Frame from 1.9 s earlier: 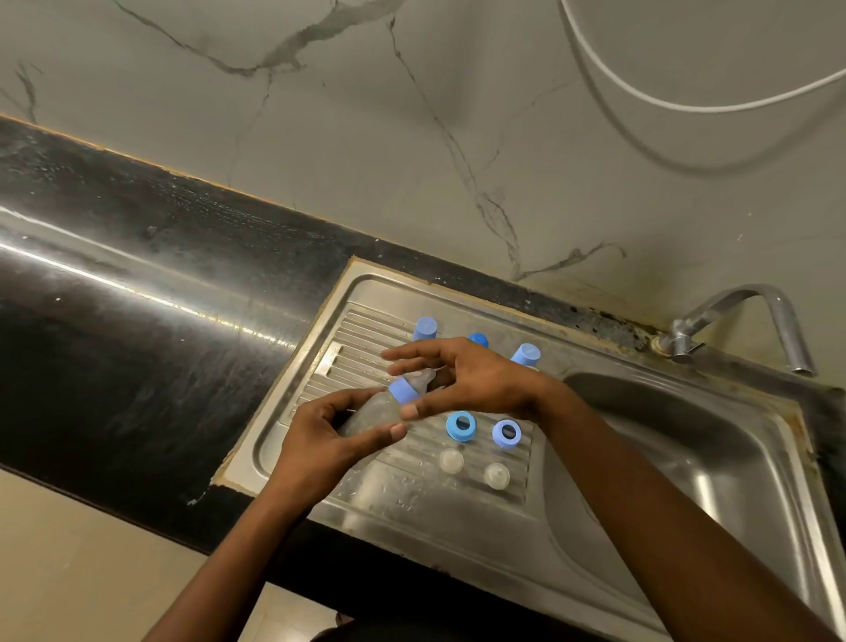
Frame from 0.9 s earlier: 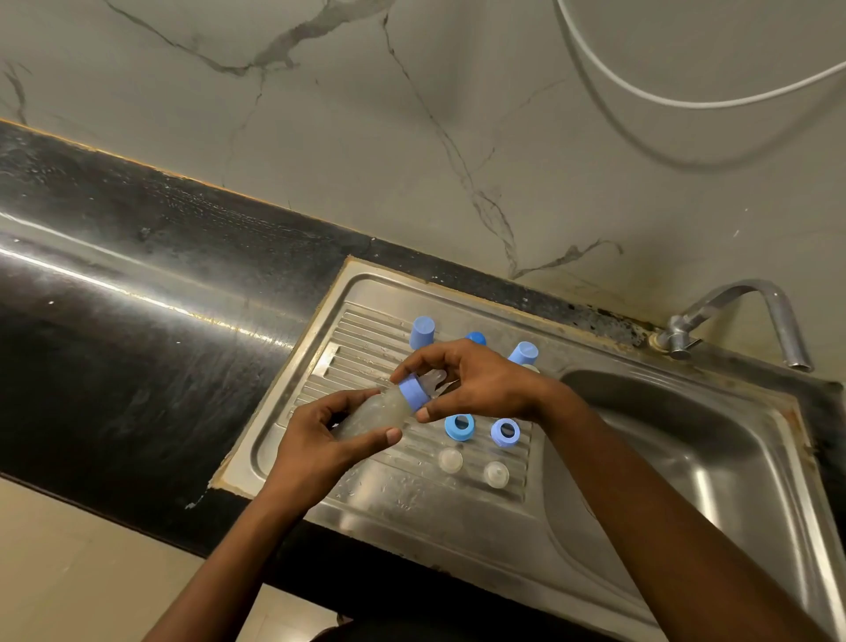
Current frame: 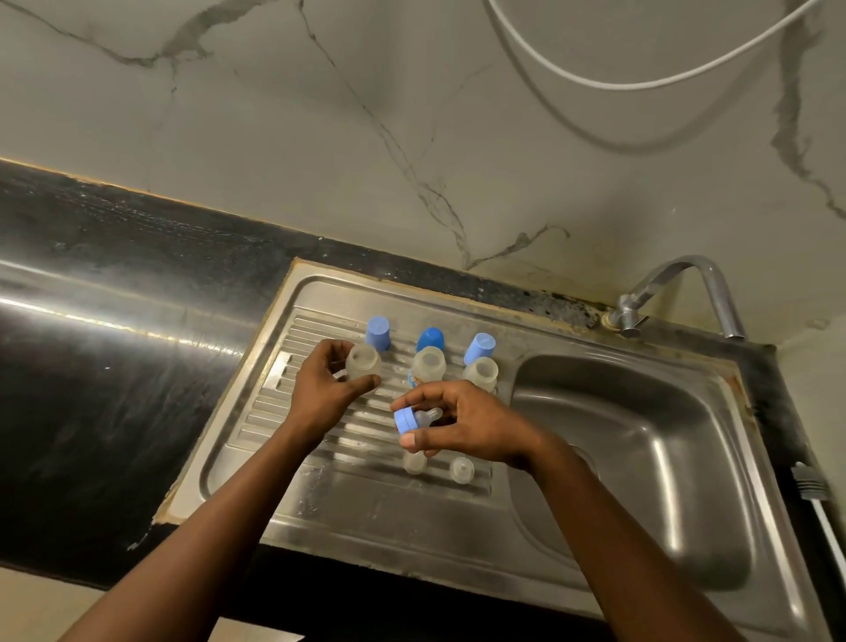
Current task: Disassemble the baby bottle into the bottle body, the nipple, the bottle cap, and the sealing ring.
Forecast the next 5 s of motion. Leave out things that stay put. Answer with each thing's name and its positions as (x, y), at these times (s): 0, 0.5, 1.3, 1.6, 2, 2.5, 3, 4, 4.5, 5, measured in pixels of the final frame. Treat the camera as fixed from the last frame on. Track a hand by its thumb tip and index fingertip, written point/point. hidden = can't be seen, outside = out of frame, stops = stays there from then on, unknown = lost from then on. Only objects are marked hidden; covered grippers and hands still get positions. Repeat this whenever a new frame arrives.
periwinkle screw ring: (406, 421) (411, 418) (378, 416) (377, 420) (377, 419) (383, 409) (374, 386) (357, 413) stops
clear silicone nipple: (426, 417) (432, 415) (393, 418) (388, 419) (378, 416) (366, 411) (346, 418) (344, 447) (355, 449) (347, 456)
left hand: (379, 383)/(357, 357) (383, 377)/(356, 344) (366, 418)/(381, 414) (365, 420)/(380, 417) (365, 422)/(379, 416) (351, 416)/(366, 412) (328, 421)/(339, 423) (329, 446)/(336, 454) (338, 448)/(346, 456) (330, 450)/(332, 461)
right hand: (404, 435)/(395, 402) (408, 436)/(402, 399) (398, 415)/(379, 391) (390, 414)/(376, 392) (381, 416)/(376, 395) (389, 401)/(380, 383) (382, 380)/(375, 365) (373, 406)/(377, 414) (393, 424)/(387, 419) (395, 443)/(389, 442)

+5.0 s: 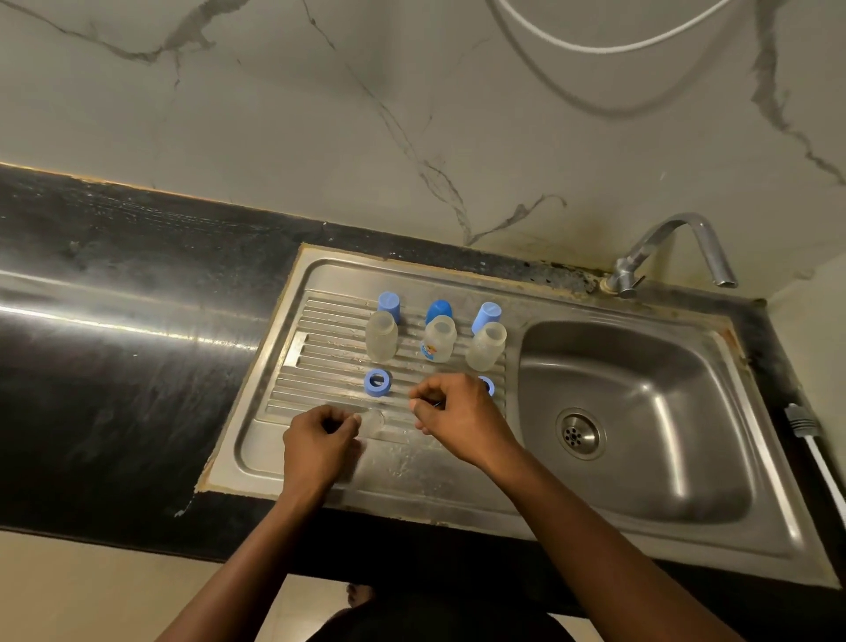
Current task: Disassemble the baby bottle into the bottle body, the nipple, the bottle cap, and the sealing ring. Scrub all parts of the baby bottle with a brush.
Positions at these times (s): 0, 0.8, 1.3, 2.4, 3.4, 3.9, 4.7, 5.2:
light blue bottle cap: (486, 316) (486, 316) (489, 319) (596, 356) (710, 433) (628, 391) (558, 358) (552, 341)
white and gray bottle brush: (791, 402) (791, 402) (791, 402) (791, 402) outside outside (844, 437) outside
left hand: (355, 415)/(357, 425) (522, 335)/(524, 342) (511, 307)/(498, 281) (621, 333)/(626, 327) (775, 417)/(731, 422) (670, 364)/(657, 375) (579, 346)/(582, 346) (573, 331)/(563, 331)
right hand: (417, 401)/(411, 401) (568, 369)/(562, 367) (597, 356)/(589, 354) (673, 367)/(667, 363) (834, 488)/(826, 466) (760, 413)/(749, 384) (693, 420)/(671, 436) (709, 422)/(676, 411)

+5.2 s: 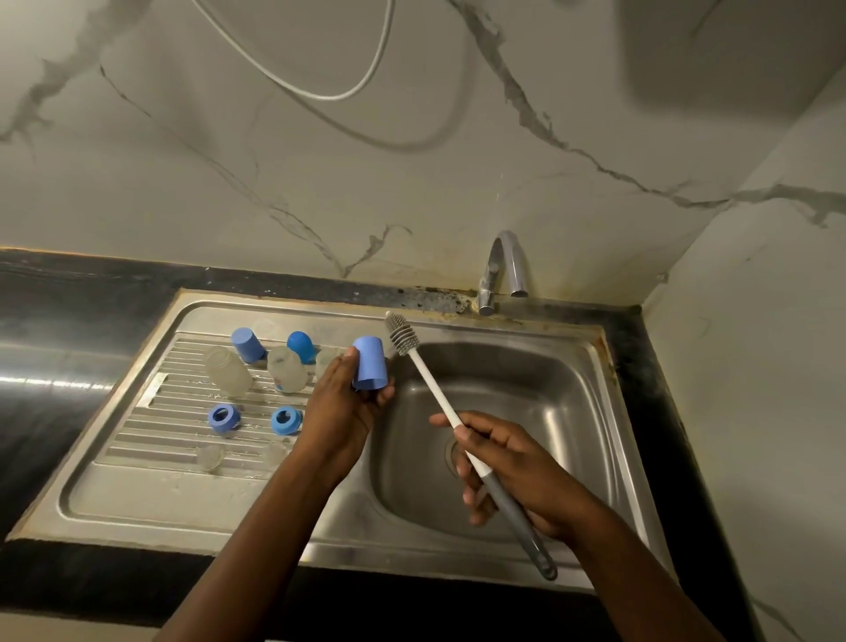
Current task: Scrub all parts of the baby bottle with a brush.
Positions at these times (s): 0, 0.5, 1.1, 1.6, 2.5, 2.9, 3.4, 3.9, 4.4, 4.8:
light blue bottle cap: (370, 363) (357, 359) (363, 357) (374, 359) (353, 346) (379, 355) (378, 361) (384, 358) (374, 349) (386, 357)
white and gray bottle brush: (465, 436) (442, 446) (436, 434) (439, 433) (436, 442) (443, 427) (454, 447) (450, 433) (463, 440) (459, 429)
left hand: (353, 351)/(363, 352) (339, 352)/(359, 354) (343, 344)/(361, 348) (356, 345)/(379, 348) (336, 338)/(357, 340) (360, 346)/(389, 349) (366, 349)/(377, 352) (370, 349)/(379, 351) (360, 344)/(368, 349) (372, 349)/(383, 354)
right hand: (455, 431)/(431, 422) (450, 449)/(427, 437) (442, 426)/(458, 472) (445, 426)/(443, 469) (441, 436)/(449, 485) (445, 423)/(459, 473) (457, 440)/(472, 491) (454, 427)/(470, 477) (465, 434)/(485, 483) (459, 422)/(473, 468)

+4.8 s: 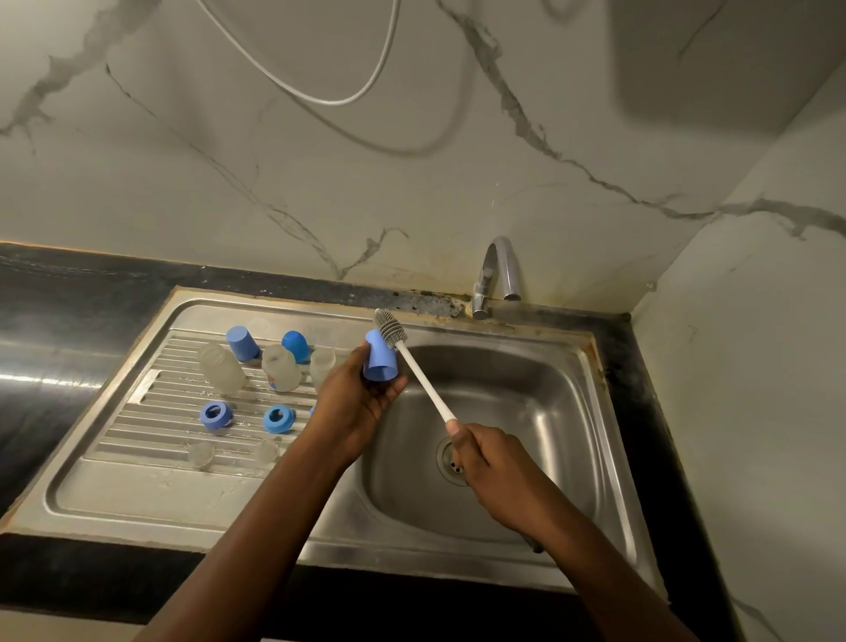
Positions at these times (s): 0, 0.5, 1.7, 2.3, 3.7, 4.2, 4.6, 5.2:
white and gray bottle brush: (451, 421) (450, 448) (453, 420) (455, 436) (464, 427) (463, 448) (462, 432) (459, 434)
left hand: (366, 347)/(377, 353) (353, 342)/(362, 347) (356, 351)/(375, 352) (360, 348)/(368, 354) (383, 348)/(388, 352) (360, 348)/(372, 352) (367, 349)/(380, 351) (374, 343)/(380, 348)
right hand: (450, 419)/(463, 465) (452, 446)/(470, 494) (454, 417)/(469, 463) (458, 435)/(475, 480) (464, 428)/(478, 476) (465, 448)/(484, 497) (463, 432)/(482, 481) (460, 435)/(477, 482)

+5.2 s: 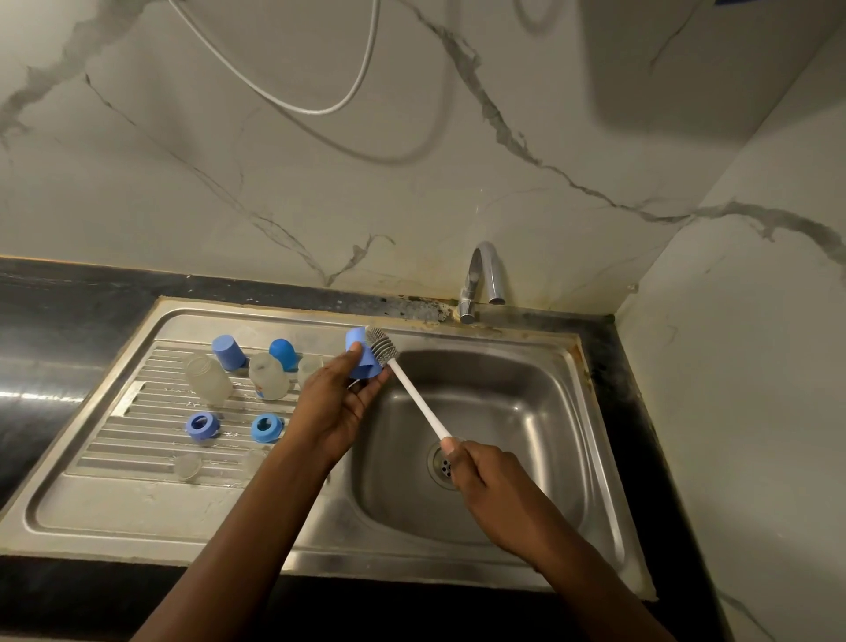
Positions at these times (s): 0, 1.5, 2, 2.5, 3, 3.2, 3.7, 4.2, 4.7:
light blue bottle cap: (362, 353) (368, 360) (367, 371) (350, 367) (368, 376) (338, 361) (356, 358) (357, 347) (331, 348)
white and gray bottle brush: (446, 438) (460, 417) (457, 430) (451, 436) (450, 419) (460, 424) (442, 444) (424, 449) (415, 441)
left hand: (360, 350)/(367, 355) (379, 376)/(364, 338) (375, 386)/(363, 347) (361, 381)/(345, 347) (377, 390)/(363, 359) (337, 355)/(338, 356) (349, 350)/(352, 343) (349, 341)/(357, 337) (323, 337)/(325, 339)
right hand: (447, 439)/(465, 486) (461, 418)/(475, 465) (458, 429)/(474, 475) (453, 436)/(472, 480) (452, 418)/(461, 457) (462, 425)/(474, 472) (441, 445)/(454, 471) (420, 426)/(415, 482) (415, 435)/(441, 489)

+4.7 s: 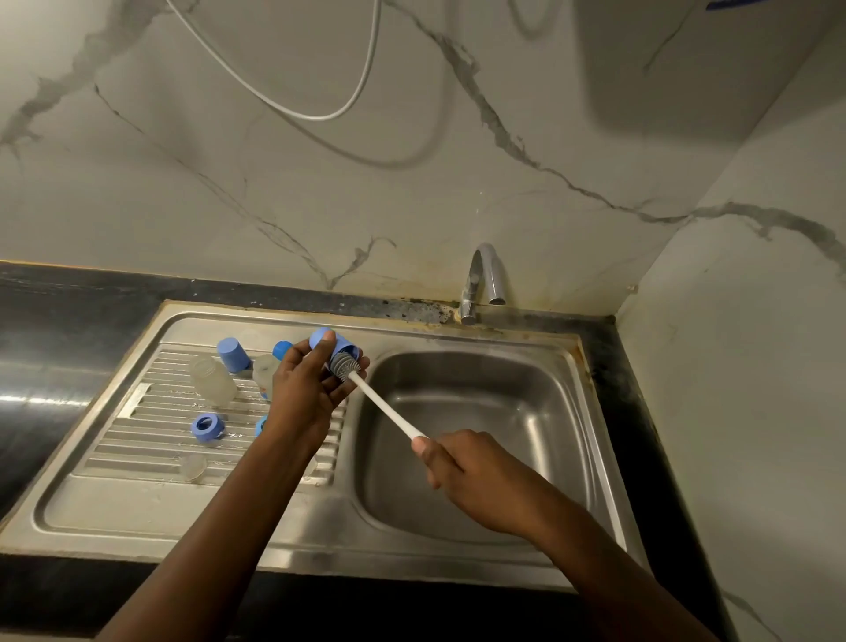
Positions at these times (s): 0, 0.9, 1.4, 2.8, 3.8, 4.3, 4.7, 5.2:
light blue bottle cap: (334, 348) (351, 342) (338, 358) (346, 344) (333, 331) (330, 347) (336, 351) (345, 357)
white and gray bottle brush: (418, 438) (422, 431) (431, 426) (413, 437) (413, 432) (423, 433) (421, 429) (421, 437)
left hand: (327, 337)/(328, 340) (344, 334)/(352, 338) (337, 341)/(328, 352) (341, 328)/(338, 336) (329, 314)/(322, 320) (326, 332)/(316, 340) (328, 334)/(321, 342) (340, 342)/(331, 348)
right hand: (418, 432)/(443, 486) (420, 409)/(413, 466) (424, 430)/(452, 445) (418, 424)/(402, 442) (419, 423)/(398, 416) (426, 423)/(407, 419) (427, 427)/(408, 413) (423, 440)/(415, 452)

